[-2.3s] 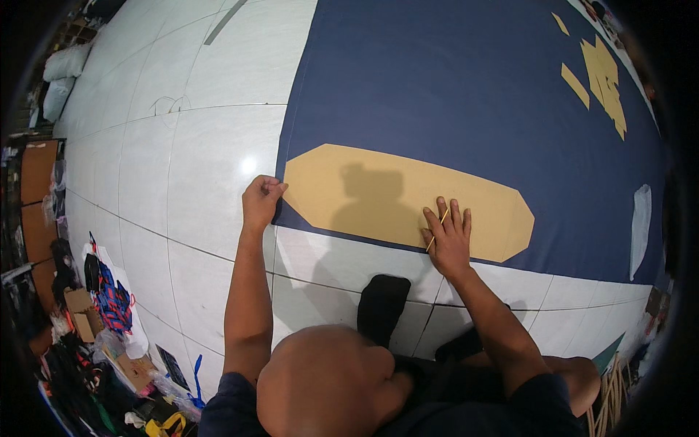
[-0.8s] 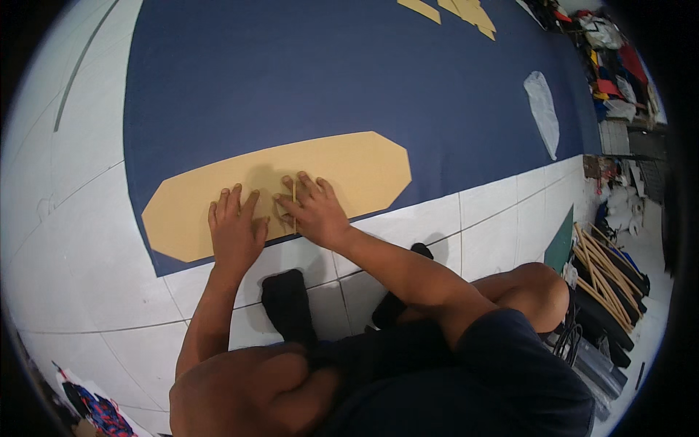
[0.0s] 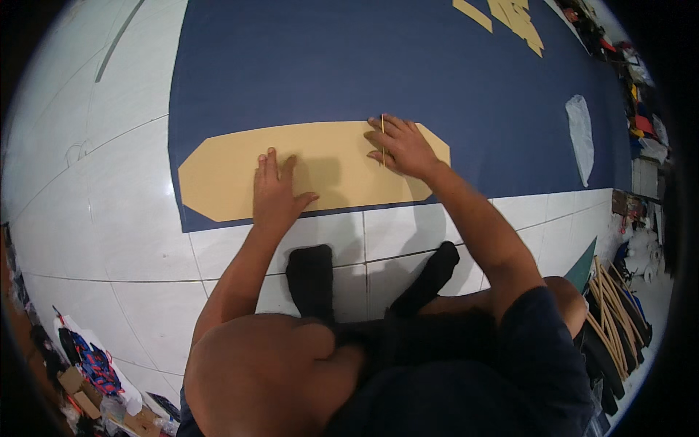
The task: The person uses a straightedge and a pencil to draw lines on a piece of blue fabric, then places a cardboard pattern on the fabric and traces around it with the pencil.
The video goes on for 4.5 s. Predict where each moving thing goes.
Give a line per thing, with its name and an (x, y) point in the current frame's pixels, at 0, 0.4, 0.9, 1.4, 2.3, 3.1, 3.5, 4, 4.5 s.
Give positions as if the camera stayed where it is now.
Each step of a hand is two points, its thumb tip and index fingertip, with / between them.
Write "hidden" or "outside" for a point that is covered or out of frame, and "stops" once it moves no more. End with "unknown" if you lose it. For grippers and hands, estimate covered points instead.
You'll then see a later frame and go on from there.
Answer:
thin yellow pencil: (383, 140) (473, 117) (440, 182) (444, 180) (455, 141) (220, 209) (225, 214) (196, 204) (192, 150)
left hand: (314, 195)/(295, 157) (309, 197)/(285, 158) (291, 192)/(269, 157) (287, 198)/(279, 154) (326, 199)/(318, 148) (344, 176)/(327, 147) (345, 174)/(328, 145) (344, 172)/(329, 146) (348, 168)/(332, 145)
right hand: (376, 153)/(373, 135) (469, 134)/(462, 117) (433, 195)/(425, 177) (435, 191)/(427, 173) (450, 147)/(440, 133) (222, 217)/(222, 213) (226, 218)/(226, 213) (196, 204)/(199, 203) (187, 164)/(189, 159)

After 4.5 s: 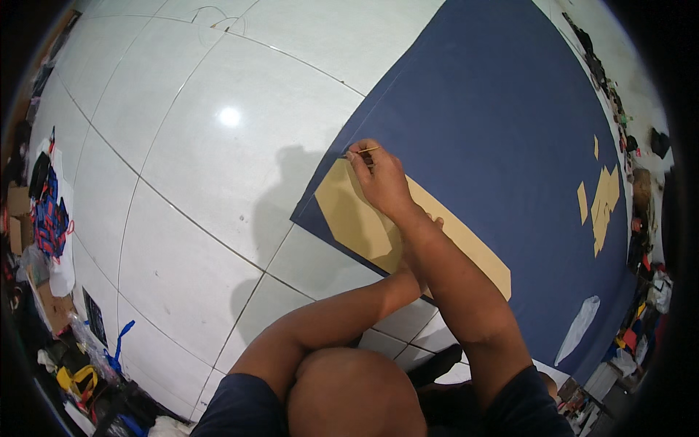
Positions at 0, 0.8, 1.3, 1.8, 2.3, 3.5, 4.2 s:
thin yellow pencil: (363, 151) (404, 165) (402, 167) (435, 202) (491, 256) (334, 244) (402, 288)
left hand: (448, 266)/(447, 237) (426, 270)/(430, 236) (423, 271)/(432, 236) (415, 280)/(433, 241) (411, 279)/(437, 237) (420, 247)/(427, 228) (420, 262)/(426, 230)
right hand: (349, 158)/(350, 154) (396, 167)/(397, 162) (395, 167)/(397, 164) (434, 204)/(434, 199) (484, 250)/(484, 247) (335, 246)/(331, 243) (398, 289)/(399, 283)

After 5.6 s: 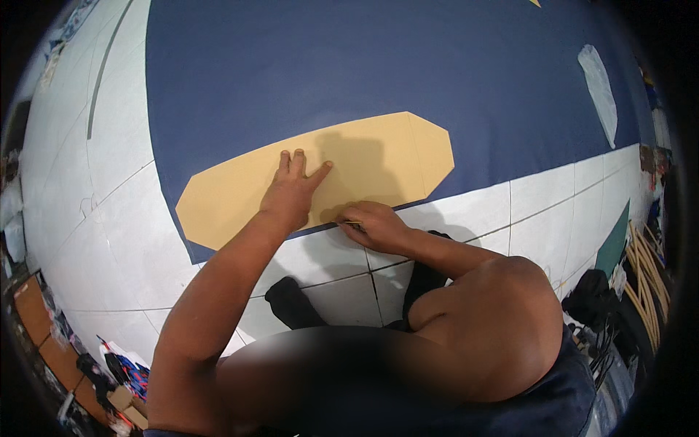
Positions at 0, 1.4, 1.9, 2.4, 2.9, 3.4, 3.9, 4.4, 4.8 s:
thin yellow pencil: (349, 223) (410, 207) (438, 201) (456, 173) (457, 170) (448, 134) (451, 136) (455, 138) (432, 129)
left hand: (313, 206)/(325, 166) (389, 195)/(376, 148) (388, 198)/(389, 147) (386, 197)/(410, 153) stops
right hand: (344, 229)/(342, 222) (407, 213)/(408, 204) (432, 205)/(435, 198) (451, 177)/(454, 171) (455, 172)/(458, 169) (448, 138)/(449, 131) (447, 136)/(448, 132) (449, 140)/(451, 134) (427, 127)/(426, 123)

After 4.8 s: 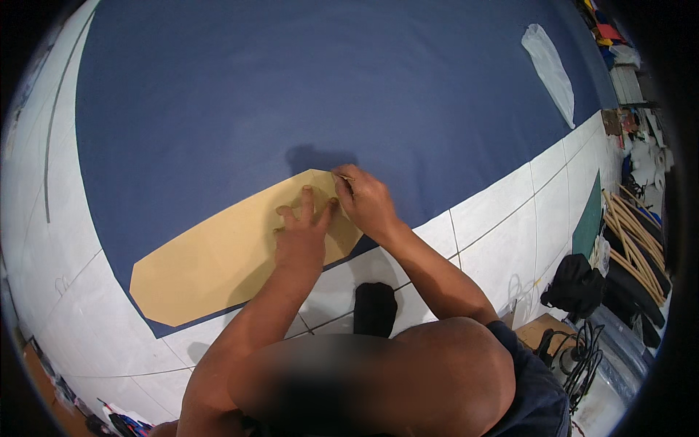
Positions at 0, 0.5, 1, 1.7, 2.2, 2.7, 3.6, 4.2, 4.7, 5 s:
long octagonal cardboard pattern: (250, 245) (250, 245) (250, 245) (250, 245) (250, 245) (250, 245) (221, 209) (199, 166) (202, 170) (197, 177)
thin yellow pencil: (344, 179) (332, 173) (330, 170) (302, 179) (328, 170) (352, 179) (396, 215) (297, 171) (325, 143) (247, 215)
left hand: (311, 255)/(327, 203) (315, 244)/(329, 209) (319, 241)/(335, 206) (325, 240)/(331, 206) (320, 240)/(333, 202) (312, 246)/(331, 200) (257, 226)/(228, 184) (137, 285)/(128, 256) (183, 280)/(161, 258) (191, 254)/(167, 235)
right hand: (338, 179)/(338, 174) (326, 176)/(325, 168) (325, 173)/(324, 166) (300, 186)/(299, 178) (322, 176)/(319, 171) (348, 183)/(345, 175) (391, 215)/(386, 205) (298, 180)/(285, 160) (324, 158)/(308, 134) (252, 232)/(238, 213)

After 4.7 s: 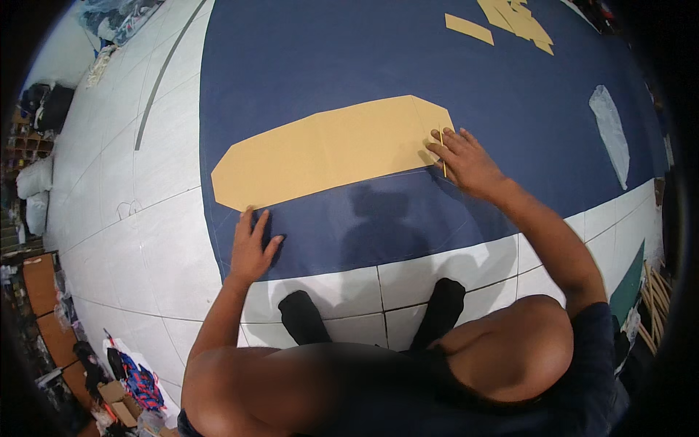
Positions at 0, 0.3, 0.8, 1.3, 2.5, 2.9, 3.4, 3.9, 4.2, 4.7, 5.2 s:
long octagonal cardboard pattern: (332, 150) (325, 153) (312, 148) (315, 152) (311, 154) (311, 153) (312, 154) (318, 154) (327, 155) stops
thin yellow pencil: (443, 154) (377, 189) (340, 188) (347, 191) (351, 192) (349, 192) (346, 195) (334, 200) (332, 194) stops
left hand: (279, 238)/(264, 213) (296, 217)/(279, 194) (210, 186)/(204, 181) (225, 186)/(210, 171) (222, 184)/(211, 171) (221, 184)/(210, 170) (219, 186)/(208, 172) (210, 191)/(202, 176) stops
right hand: (441, 166)/(432, 144) (378, 204)/(369, 187) (333, 197)/(330, 177) (339, 202)/(337, 183) (343, 201)/(340, 182) (341, 202)/(339, 182) (337, 203)/(336, 184) (327, 208)/(327, 186) (323, 206)/(322, 186) stops

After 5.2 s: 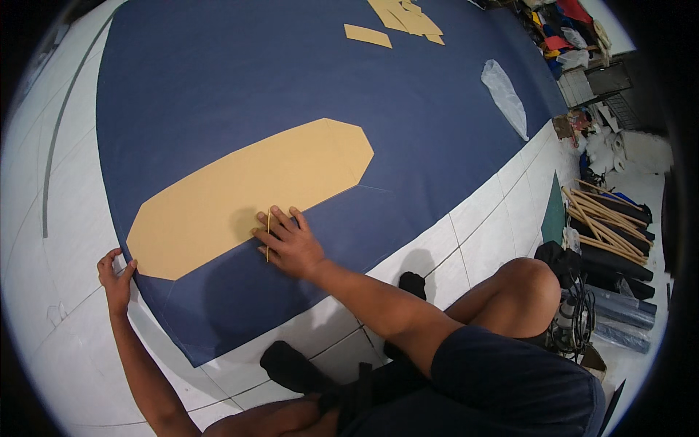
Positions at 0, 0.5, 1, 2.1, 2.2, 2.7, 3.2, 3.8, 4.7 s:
long octagonal cardboard pattern: (251, 193) (234, 196) (233, 195) (228, 198) stops
thin yellow pencil: (269, 235) (272, 232) (273, 230) (281, 223) (274, 221) (164, 270) (171, 265) (138, 258) (131, 222)
left hand: (131, 263)/(118, 251) (134, 261)/(120, 249) (134, 258)/(126, 236) (202, 224)/(167, 222) (203, 224)/(168, 222) (196, 223)/(164, 226) (201, 220)/(167, 220) (206, 220)/(184, 215) (201, 226)/(167, 223)
right hand: (262, 250)/(256, 230) (266, 245)/(258, 227) (267, 242)/(260, 224) (278, 236)/(269, 218) (269, 227)/(261, 211) (166, 272)/(167, 268) (172, 271)/(173, 263) (139, 265)/(141, 260) (128, 226)/(133, 221)

